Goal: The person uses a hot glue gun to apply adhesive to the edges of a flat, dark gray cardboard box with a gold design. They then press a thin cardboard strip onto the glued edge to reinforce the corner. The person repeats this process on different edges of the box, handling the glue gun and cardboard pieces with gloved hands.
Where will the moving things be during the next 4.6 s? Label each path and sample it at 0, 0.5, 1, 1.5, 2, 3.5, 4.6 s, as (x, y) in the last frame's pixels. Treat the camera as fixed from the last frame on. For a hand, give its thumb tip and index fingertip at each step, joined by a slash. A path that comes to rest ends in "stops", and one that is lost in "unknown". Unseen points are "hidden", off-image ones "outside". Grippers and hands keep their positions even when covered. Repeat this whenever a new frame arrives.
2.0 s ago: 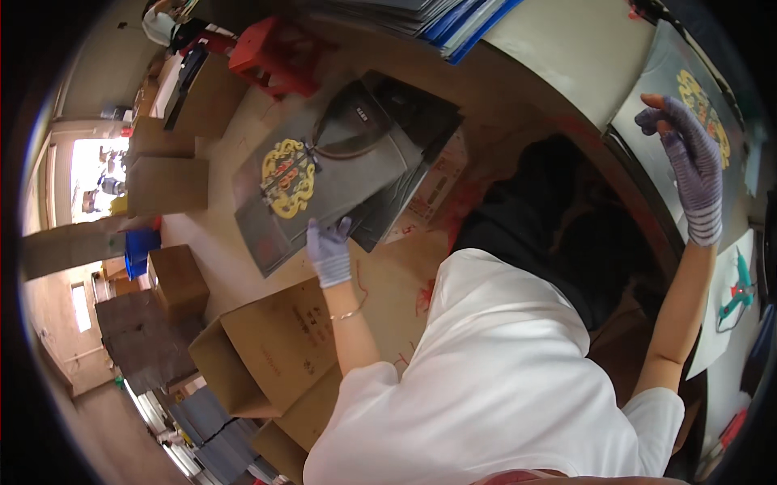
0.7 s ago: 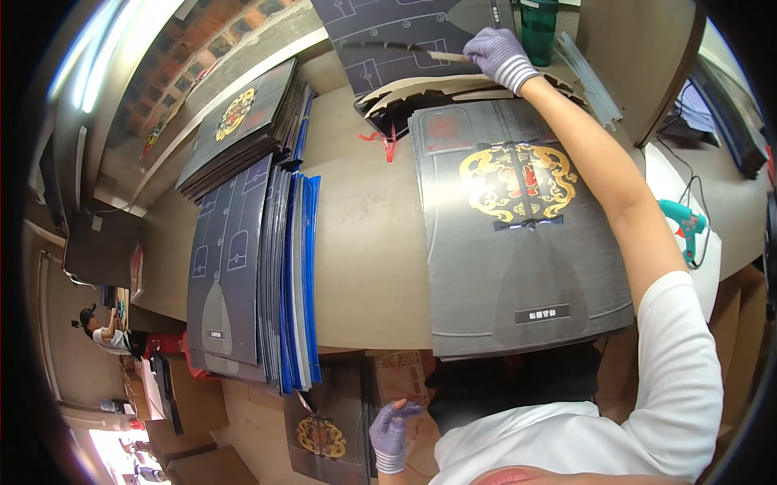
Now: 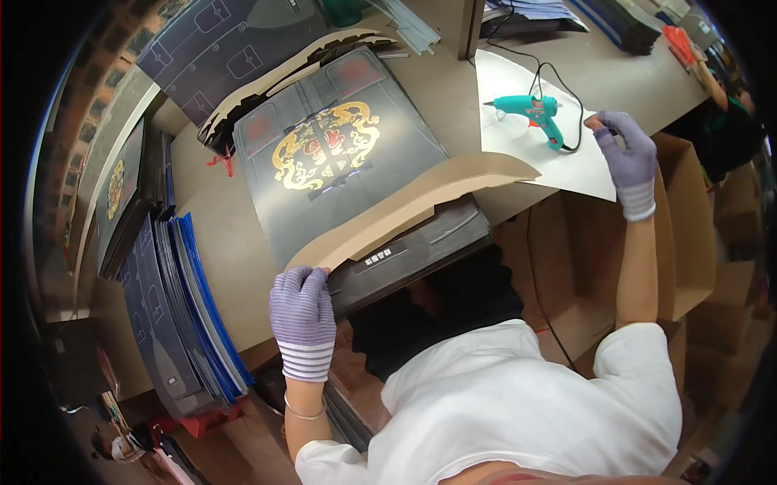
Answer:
teal hot glue gun: (534, 112) (593, 95) (437, 240) (452, 237) (481, 223) (465, 232) (493, 199)
left hand: (321, 284)/(324, 271) (340, 261)/(338, 247) (342, 253)/(336, 240) (341, 253)/(335, 241) (341, 256)/(335, 243) (338, 257)/(333, 245) (332, 256)/(329, 246)
right hand: (590, 130)/(595, 115) (584, 117)/(575, 109) (419, 261)/(437, 245) (433, 257)/(447, 234) (458, 241)/(474, 216) (444, 252)/(470, 239) (475, 221)/(503, 208)

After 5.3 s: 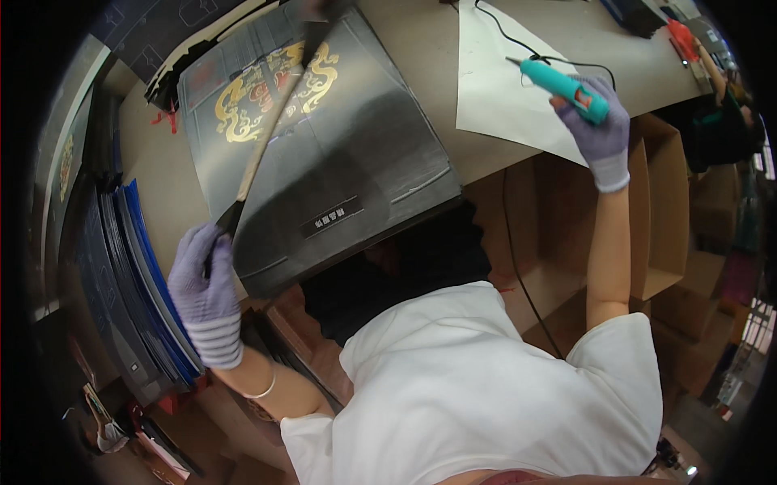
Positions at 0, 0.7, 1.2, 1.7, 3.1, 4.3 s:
teal hot glue gun: (563, 87) (520, 68) stops
curved gray and brown cardboard strip: (277, 115) (328, 185) (366, 282) (347, 246) (347, 245) (333, 249)
gray cardboard panel with gold design: (297, 133) (297, 133) (297, 133) (297, 133) (292, 158) (287, 155)
left hand: (223, 242)/(217, 232) (275, 256)/(256, 225) (327, 319)/(326, 310) (309, 276)/(300, 265) (315, 277)/(307, 262) (312, 272)/(307, 262)
right hand: (551, 100)/(565, 92) (435, 163)/(417, 129) (437, 239)/(430, 242) (398, 220)/(396, 216) (394, 222)/(378, 222) (383, 245)/(347, 233)

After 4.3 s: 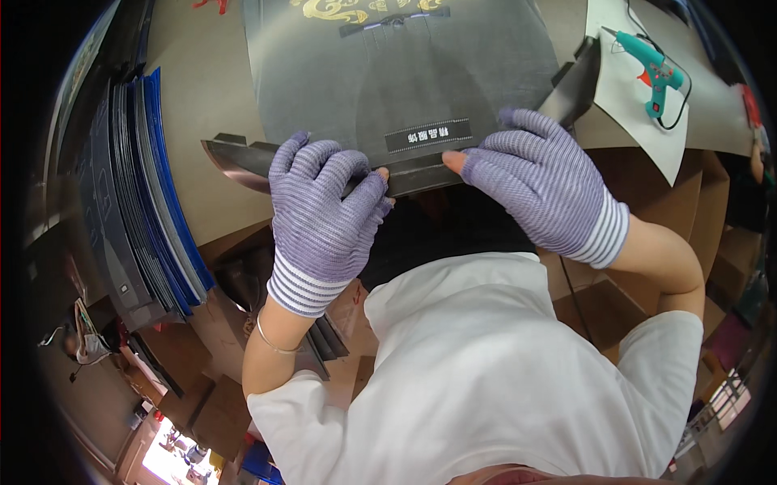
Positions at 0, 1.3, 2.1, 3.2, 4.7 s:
curved gray and brown cardboard strip: (422, 175) (458, 170) (452, 155) stops
left hand: (382, 197)/(380, 184) (311, 116)/(347, 98) (391, 74)/(366, 54) (430, 31)/(444, 13) (381, 81)/(364, 48)
right hand: (488, 186)/(454, 159) (550, 107)/(529, 102) (458, 59)/(470, 32) (457, 48)/(484, 27) (481, 54)/(481, 13)

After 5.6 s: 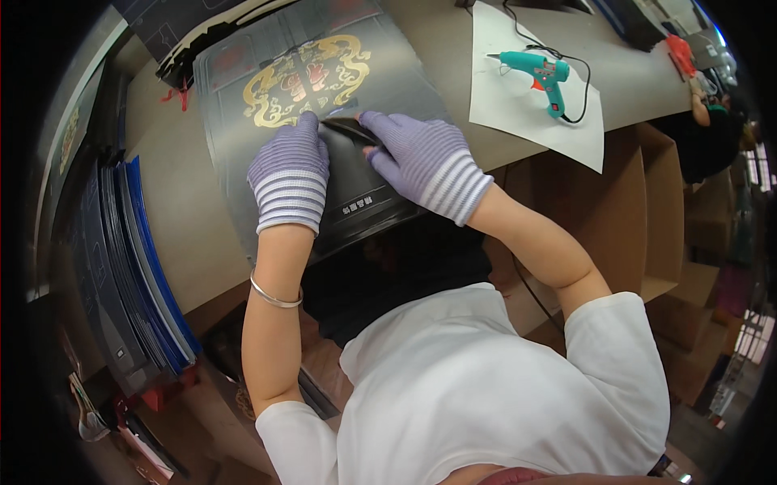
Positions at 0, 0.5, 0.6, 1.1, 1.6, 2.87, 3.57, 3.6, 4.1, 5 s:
teal hot glue gun: (539, 72) (533, 72) (541, 59) (341, 204) (340, 193) (287, 101) (286, 136) (284, 137) (302, 136) (353, 139)
curved gray and brown cardboard strip: (367, 223) (376, 223) (365, 225) (254, 230) (251, 234) (495, 162) stops
translucent glue stick: hidden hidden hidden hidden hidden hidden hidden hidden outside (483, 126)
left hand: (319, 136)/(303, 133) (261, 197)/(253, 174) (252, 200)/(243, 180) (245, 201)/(240, 182) (242, 204)/(239, 183) (343, 162)/(329, 131) (321, 159)/(322, 135) (323, 159)/(322, 137) (347, 167)/(342, 136) (433, 187)/(421, 162)
right hand: (378, 151)/(370, 120) (532, 95)/(537, 86) (537, 73)/(539, 63) (369, 235)/(362, 189) (370, 228)/(361, 184) (298, 150)/(304, 114) outside outside outside (507, 155)/(523, 121)

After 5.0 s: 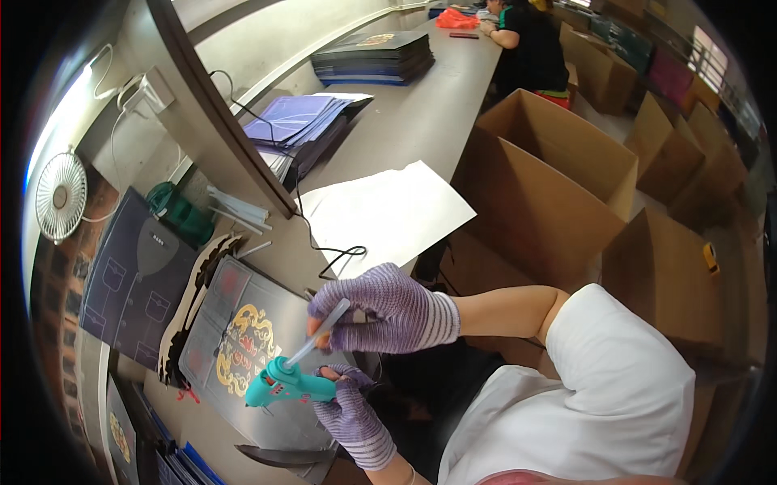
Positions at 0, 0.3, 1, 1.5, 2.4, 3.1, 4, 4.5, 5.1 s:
teal hot glue gun: (282, 383) (284, 386) (271, 386) (259, 387) (327, 295) (284, 336) (338, 308) (289, 329) (264, 343)
curved gray and brown cardboard strip: (297, 458) (297, 458) (297, 458) (297, 458) (364, 452) (361, 452) (388, 403) (357, 439) (346, 442)
gray cardboard panel with gold design: (267, 346) (267, 346) (267, 346) (267, 346) (283, 381) (286, 380) (286, 369) (274, 368) (270, 370)
translucent glue stick: (318, 332) (329, 337) hidden hidden hidden (292, 283) stops
left hand: (344, 375)/(330, 364) (349, 379)/(336, 371) (330, 381)/(320, 369) (315, 381)/(305, 368) outside (286, 465)/(273, 471) (281, 466)/(276, 470) (280, 456)/(272, 459) (275, 459)/(261, 459)
right hand: (329, 345)/(316, 323) (339, 348)/(329, 325) (269, 266)/(262, 261) (275, 300)/(260, 291) (332, 325)/(339, 316) (295, 361)/(297, 348) (348, 335)/(339, 327) (301, 355)/(290, 338) (280, 363)/(272, 346)

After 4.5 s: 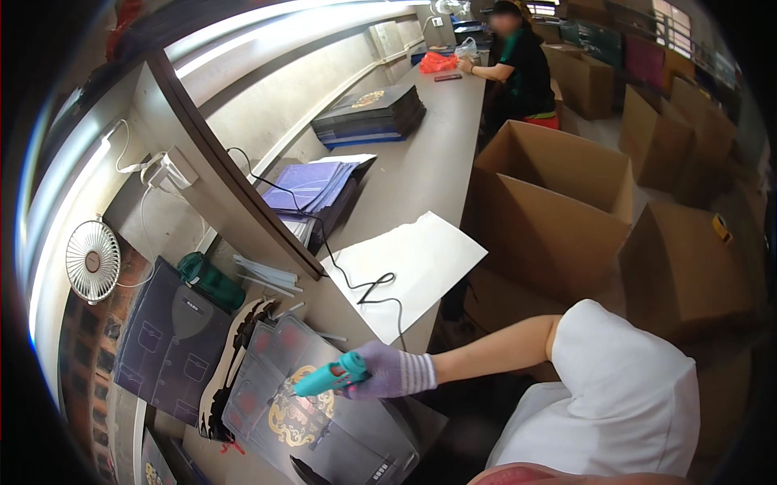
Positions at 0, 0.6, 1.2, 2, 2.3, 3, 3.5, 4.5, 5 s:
teal hot glue gun: (333, 375) (311, 389) (363, 458) (321, 445) (293, 465) (310, 428) (314, 432) (312, 433) (317, 428)
curved gray and brown cardboard strip: (404, 469) (394, 472) outside (375, 484) outside stops
gray cardboard panel with gold design: (318, 415) (315, 417) (325, 430) (316, 417) stops
translucent glue stick: hidden hidden hidden hidden hidden (258, 266) (277, 299) (284, 292) (331, 404)
left hand: outside outside outside outside (327, 460)/(319, 446) (324, 443)/(319, 416) (329, 441)/(323, 410) (335, 435)/(323, 422) (349, 426)/(328, 420)
right hand: (346, 396)/(334, 382) (327, 405)/(318, 391) (382, 473)/(364, 450) (335, 460)/(331, 441) (301, 477)/(303, 463) (284, 279)/(282, 274) (286, 328)/(293, 323) (294, 297)/(283, 291) (364, 392)/(343, 387)

